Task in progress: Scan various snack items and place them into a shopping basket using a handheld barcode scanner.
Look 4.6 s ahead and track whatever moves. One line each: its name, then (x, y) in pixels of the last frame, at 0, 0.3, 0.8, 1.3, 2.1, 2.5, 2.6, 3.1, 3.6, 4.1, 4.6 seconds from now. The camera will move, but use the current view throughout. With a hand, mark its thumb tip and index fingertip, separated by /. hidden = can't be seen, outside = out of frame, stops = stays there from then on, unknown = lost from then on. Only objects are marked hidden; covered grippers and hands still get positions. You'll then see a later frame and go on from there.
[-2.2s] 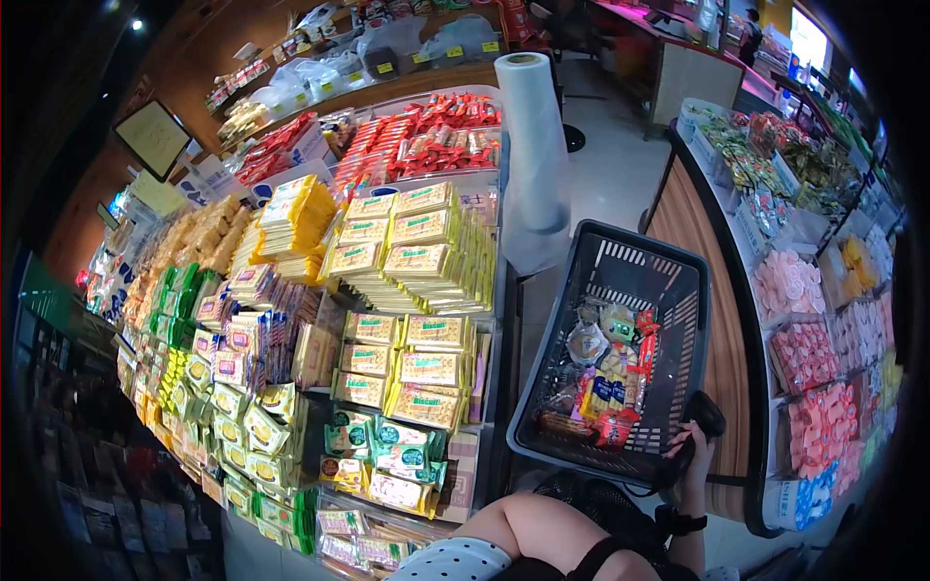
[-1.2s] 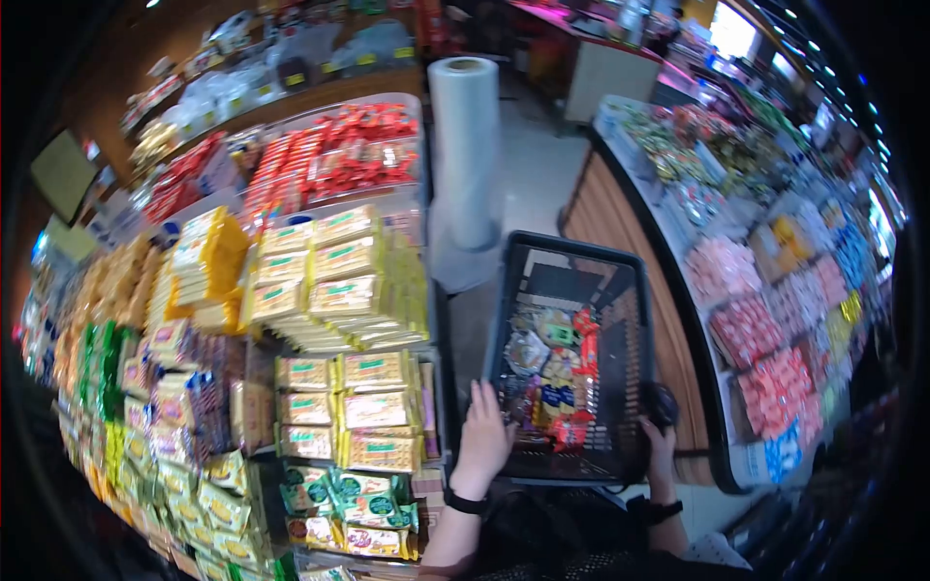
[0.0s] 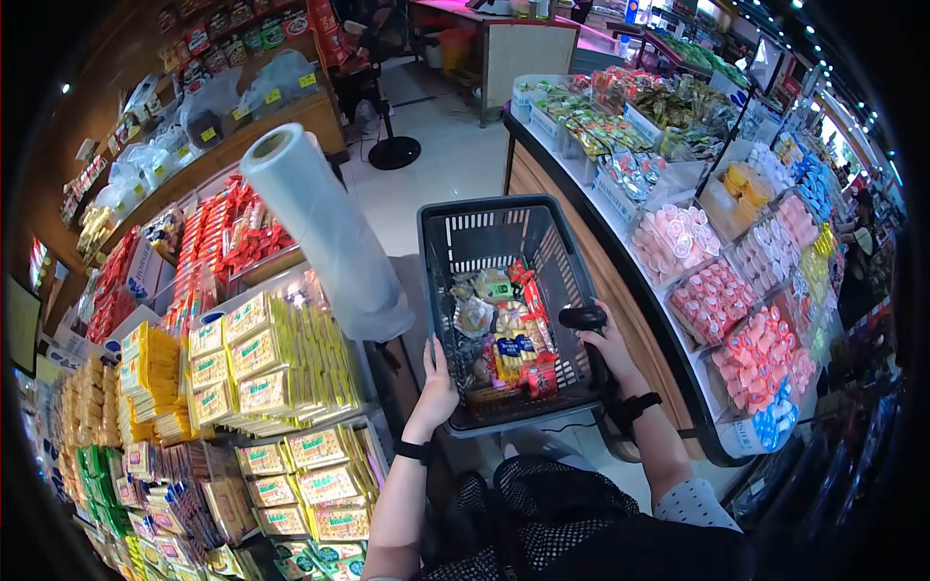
dark gray shopping basket: (507, 315) (504, 263) (501, 245) (486, 242) (454, 190) (440, 163) (439, 161) (435, 158) (427, 160) (399, 154) (391, 147)
black handheld barcode scanner: (583, 320) (574, 264) (573, 246) (563, 242) (514, 169) (493, 143) (493, 141) (490, 139) (486, 141) (451, 140) (436, 127)
left hand: (447, 377)/(431, 331) (456, 322)/(441, 284) (456, 304)/(445, 271) (449, 301)/(437, 271) (431, 229)/(431, 218) (421, 198)/(420, 190) (421, 197)/(419, 190) (418, 196)/(415, 189) (412, 200)/(409, 193) (370, 188)/(368, 183) (359, 173)/(356, 168)
right hand: (582, 330)/(594, 297) (574, 277)/(581, 248) (572, 255)/(569, 247) (560, 250)/(568, 227) (514, 173)/(515, 158) (494, 151)/(494, 135) (493, 148)/(492, 137) (490, 146)/(490, 132) (485, 146)/(484, 132) (450, 144)/(451, 132) (437, 133)/(436, 120)

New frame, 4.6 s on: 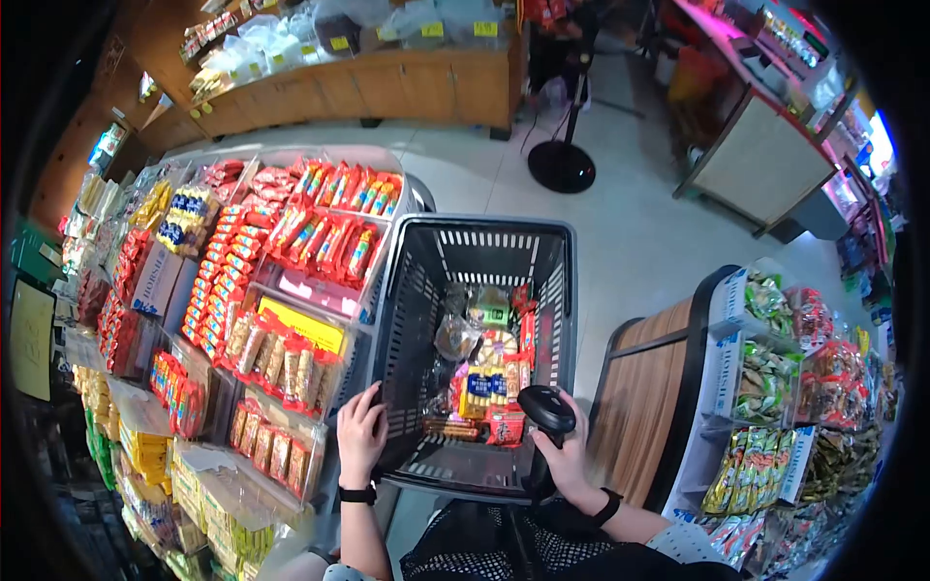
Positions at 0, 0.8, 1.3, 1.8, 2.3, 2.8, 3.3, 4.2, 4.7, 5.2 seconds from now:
black handheld barcode scanner: (546, 413) (513, 407) (525, 407) (521, 408) (523, 408) (521, 407) (513, 408) (533, 403) (525, 408) (520, 408)
red-ended clear snack bar packet: hidden hidden hidden hidden hidden (466, 347) (485, 363) (465, 353) (456, 380) (468, 380)
left hand: (382, 414)/(381, 404) (490, 414)/(494, 404) (494, 426)/(499, 414) (504, 420)/(509, 409) (502, 409)/(504, 397) (437, 348)/(438, 346) (463, 365)/(456, 360) (485, 352)/(463, 346) (452, 377)/(447, 354) (471, 401)/(453, 360)
right hand: (536, 430)/(561, 393) (514, 435)/(504, 408) (524, 427)/(516, 406) (524, 429)/(518, 405) (525, 430)/(517, 407) (523, 428)/(516, 404) (514, 431)/(509, 410) (531, 427)/(525, 402) (525, 432)/(520, 406) (522, 433)/(516, 410)

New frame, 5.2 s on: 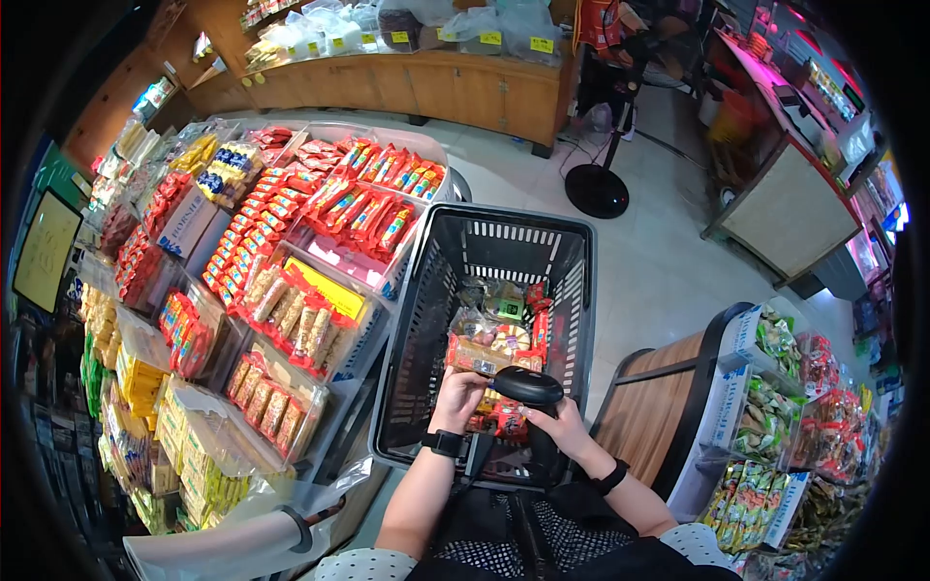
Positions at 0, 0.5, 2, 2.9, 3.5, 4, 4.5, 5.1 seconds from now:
red-ended clear snack bar packet: (481, 357) (323, 393) (287, 424) stops
red-ended clear snack bar packet: hidden (444, 438) hidden (484, 417) (479, 348) (471, 358) (483, 354) (482, 355)
left hand: (480, 379)/(469, 337) (345, 402)/(317, 368) (484, 421)/(480, 419) (477, 411)/(469, 406) (467, 339)/(476, 336) (466, 330)/(480, 335) (485, 346)/(485, 333) (491, 365)/(489, 332)

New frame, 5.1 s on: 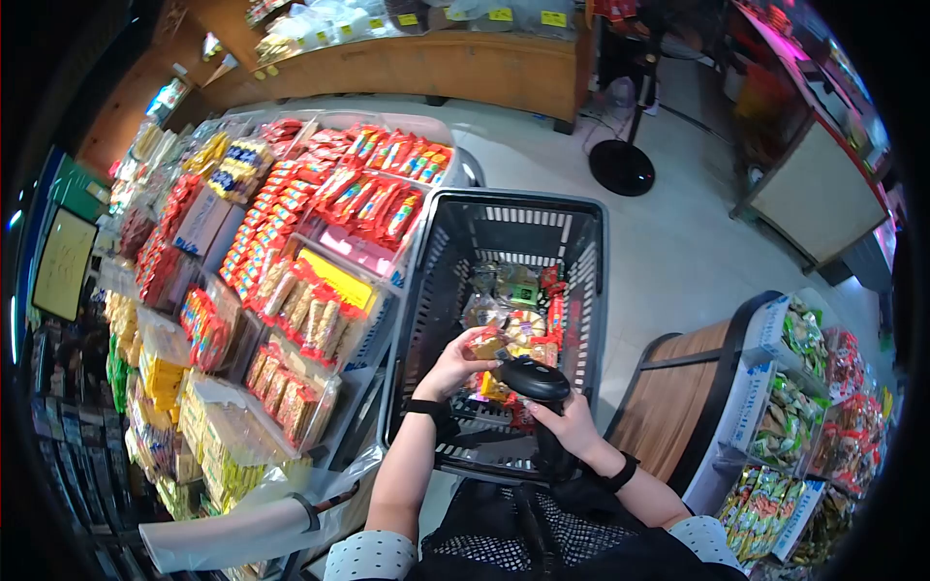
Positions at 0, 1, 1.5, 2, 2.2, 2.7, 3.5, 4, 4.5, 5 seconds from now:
black handheld barcode scanner: (533, 382) (532, 394) (538, 393) (533, 385) (539, 382) (544, 379) (558, 381) (570, 388) (575, 380) (562, 370)
red-ended clear snack bar packet: (485, 347) (269, 414) (278, 395) stops
left hand: (495, 358)/(494, 323) (236, 404)/(251, 395) (264, 400)/(254, 408) (374, 349)/(360, 335) (515, 360)/(500, 348) (503, 359)/(490, 348) (499, 348)/(493, 339) (473, 330)/(466, 323) (547, 390)/(524, 376) (544, 378)/(523, 372)
right hand: (532, 404)/(532, 381) (527, 417)/(529, 396) (532, 414)/(534, 392) (527, 408)/(529, 385) (531, 404)/(533, 381) (536, 403)/(539, 382) (546, 405)/(551, 378) (557, 410)/(561, 383) (563, 395)/(568, 377) (549, 386)/(554, 372)

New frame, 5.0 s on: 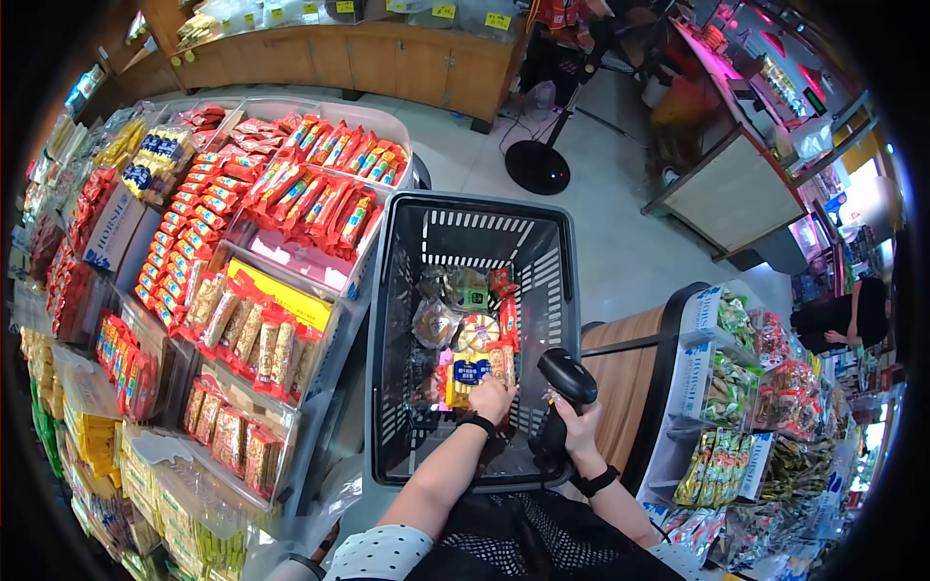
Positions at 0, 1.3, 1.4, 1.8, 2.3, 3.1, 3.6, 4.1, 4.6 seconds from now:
black handheld barcode scanner: (567, 378) (532, 457) (521, 459) (543, 450) (567, 438) (588, 424) (607, 431) (594, 422) (509, 456)
red-ended clear snack bar packet: (497, 365) (462, 406) (458, 405) (328, 355) (222, 327) (235, 331) stops
red-ended clear snack bar packet: (510, 363) (510, 363) (510, 363) (510, 363) (510, 363) (508, 355) (510, 343) (480, 313) (405, 380)
left hand: (514, 383)/(490, 380) (509, 413)/(512, 365) (500, 415)/(505, 372) (324, 387)/(317, 377) (228, 354)/(203, 344) (517, 373)/(505, 357) (522, 359)/(505, 356) (501, 335)/(506, 327) (392, 410)/(396, 384)
right hand: (557, 395)/(558, 380) (524, 497)/(511, 481) (512, 498)/(499, 485) (531, 481)/(522, 475) (554, 463)/(545, 455) (570, 448)/(567, 440) (586, 451)/(584, 446) (577, 450)/(571, 440) (501, 492)/(495, 476)

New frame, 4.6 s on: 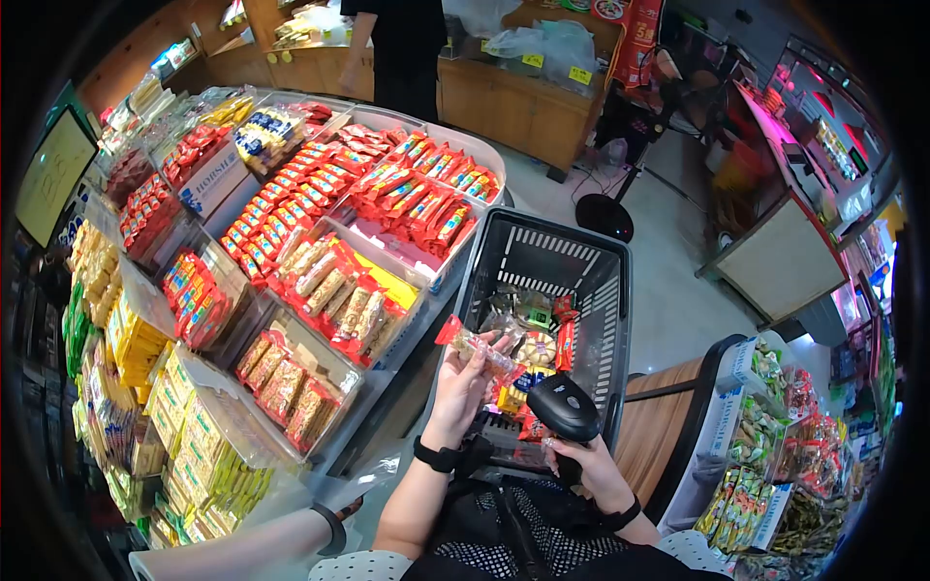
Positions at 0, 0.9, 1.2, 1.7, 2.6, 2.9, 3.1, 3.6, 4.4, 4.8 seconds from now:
dark gray shopping basket: (541, 341) (541, 341) (541, 341) (541, 341) (537, 347) (534, 341) (536, 347) (537, 342) (566, 281) (591, 224)
black handheld barcode scanner: (564, 410) (570, 421) (589, 416) (596, 415) (606, 406) (607, 402) (625, 403) (632, 392) (656, 329) (688, 233)
red-ended clear snack bar packet: (480, 349) (287, 261) (283, 244) (287, 248) (295, 260) stops
left hand: (480, 345)/(483, 332) (308, 273)/(302, 244) (310, 256)/(290, 230) (319, 260)/(297, 241) (455, 389)/(447, 357) (449, 383)/(440, 352) (449, 381)/(442, 352) (457, 371)/(455, 339) (500, 292)/(501, 261) (557, 232)/(551, 212)
right hand: (552, 442)/(548, 428) (555, 447)/(553, 439) (573, 439)/(573, 432) (581, 433)/(581, 426) (597, 417)/(593, 416) (592, 410)/(591, 407) (606, 412)/(606, 406) (621, 401)/(617, 395) (647, 333)/(639, 333) (682, 234)/(674, 238)

